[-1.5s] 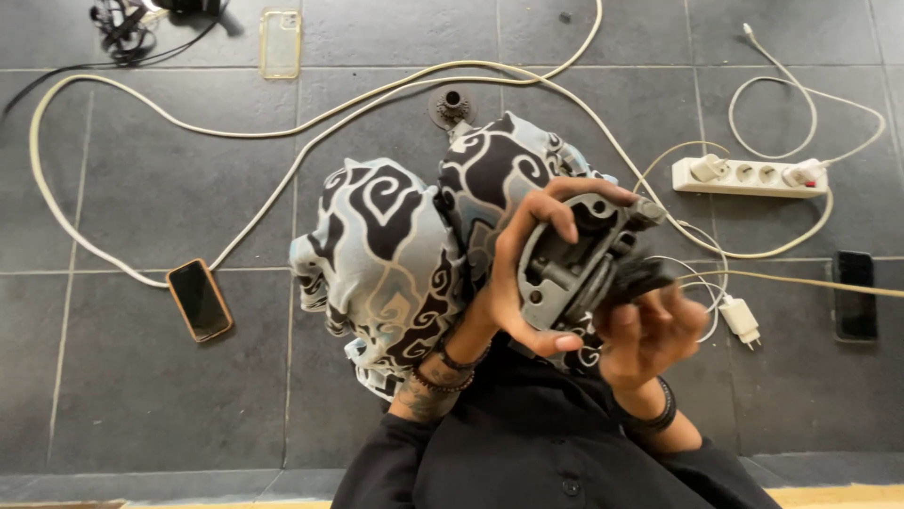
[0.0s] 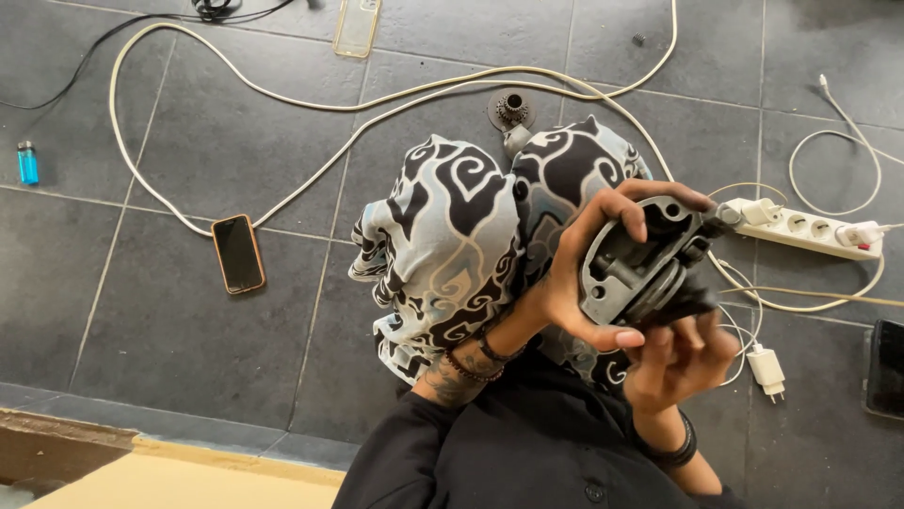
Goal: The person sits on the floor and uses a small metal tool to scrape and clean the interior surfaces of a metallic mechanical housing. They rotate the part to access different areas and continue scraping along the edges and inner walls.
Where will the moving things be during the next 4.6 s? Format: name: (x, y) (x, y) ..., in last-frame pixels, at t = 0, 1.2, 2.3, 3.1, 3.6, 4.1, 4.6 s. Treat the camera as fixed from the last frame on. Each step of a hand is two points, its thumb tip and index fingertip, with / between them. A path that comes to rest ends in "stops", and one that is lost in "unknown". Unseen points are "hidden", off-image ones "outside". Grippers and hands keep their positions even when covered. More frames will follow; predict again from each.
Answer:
gray metal mechanical housing: (644, 264) (639, 269) (635, 270) (542, 291) (499, 260) (484, 258) (506, 263)
small black cleaning brush: (688, 305) (617, 302) (645, 293) (628, 282) (609, 259) (575, 289) (612, 267)
left hand: (634, 331)/(641, 240) (648, 338)/(612, 250) (626, 346)/(617, 248) (532, 376)/(518, 264) (499, 341)/(486, 226) (481, 331)/(475, 219) (527, 336)/(486, 216)
right hand: (665, 329)/(692, 325) (622, 325)/(638, 283) (639, 303)/(633, 295) (625, 311)/(605, 349) (605, 288)/(588, 288) (578, 310)/(579, 283) (610, 291)/(599, 283)

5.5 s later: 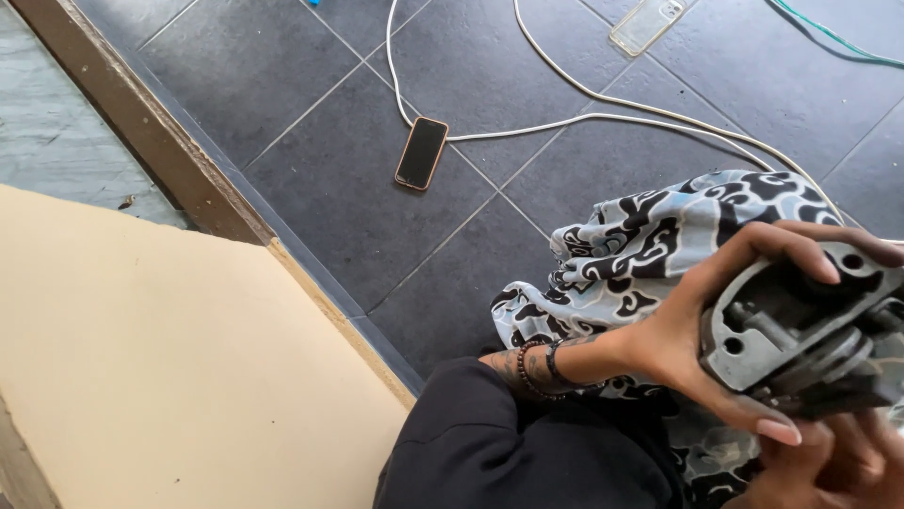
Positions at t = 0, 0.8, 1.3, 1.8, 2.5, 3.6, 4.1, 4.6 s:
gray metal mechanical housing: (802, 322) (780, 310) (781, 309) (787, 313) (773, 317) (778, 313) (760, 305) (763, 322)
small black cleaning brush: (852, 396) (807, 413) (802, 413) (816, 412) (740, 422) (798, 393) (773, 376) (719, 416)
left hand: (769, 426)/(816, 274) (748, 405)/(800, 275) (750, 405)/(794, 273) (755, 418)/(799, 286) (729, 404)/(778, 283) (736, 408)/(777, 283) (712, 388)/(756, 267) (709, 415)/(747, 290)
right hand: (810, 413)/(814, 391) (787, 431)/(817, 424) (800, 433)/(826, 424) (818, 416)/(803, 400) (748, 434)/(763, 428) (800, 411)/(806, 409) (761, 395)/(739, 372) (735, 433)/(777, 443)

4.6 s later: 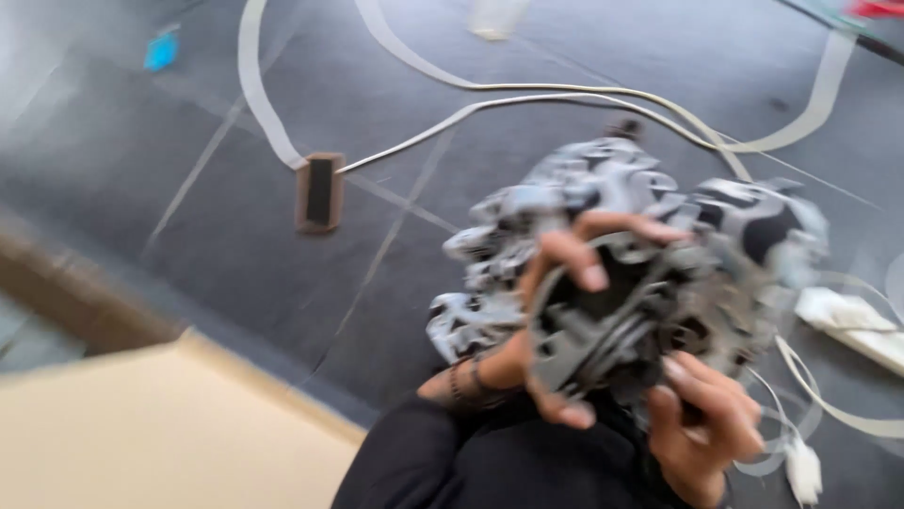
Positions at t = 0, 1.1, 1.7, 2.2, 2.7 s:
gray metal mechanical housing: (610, 314) (733, 323) (730, 314) (739, 387) (765, 399)
small black cleaning brush: (643, 379) (672, 396) (753, 383) (785, 401) (785, 412)
left hand: (588, 419)/(590, 286) (658, 364)/(722, 287) (727, 370)/(732, 289) (695, 493)/(799, 345) (360, 183)/(324, 168)
right hand: (660, 391)/(695, 389) (661, 388)/(665, 385) (726, 388)/(751, 376) (727, 503)/(758, 350) (811, 486)/(758, 364)

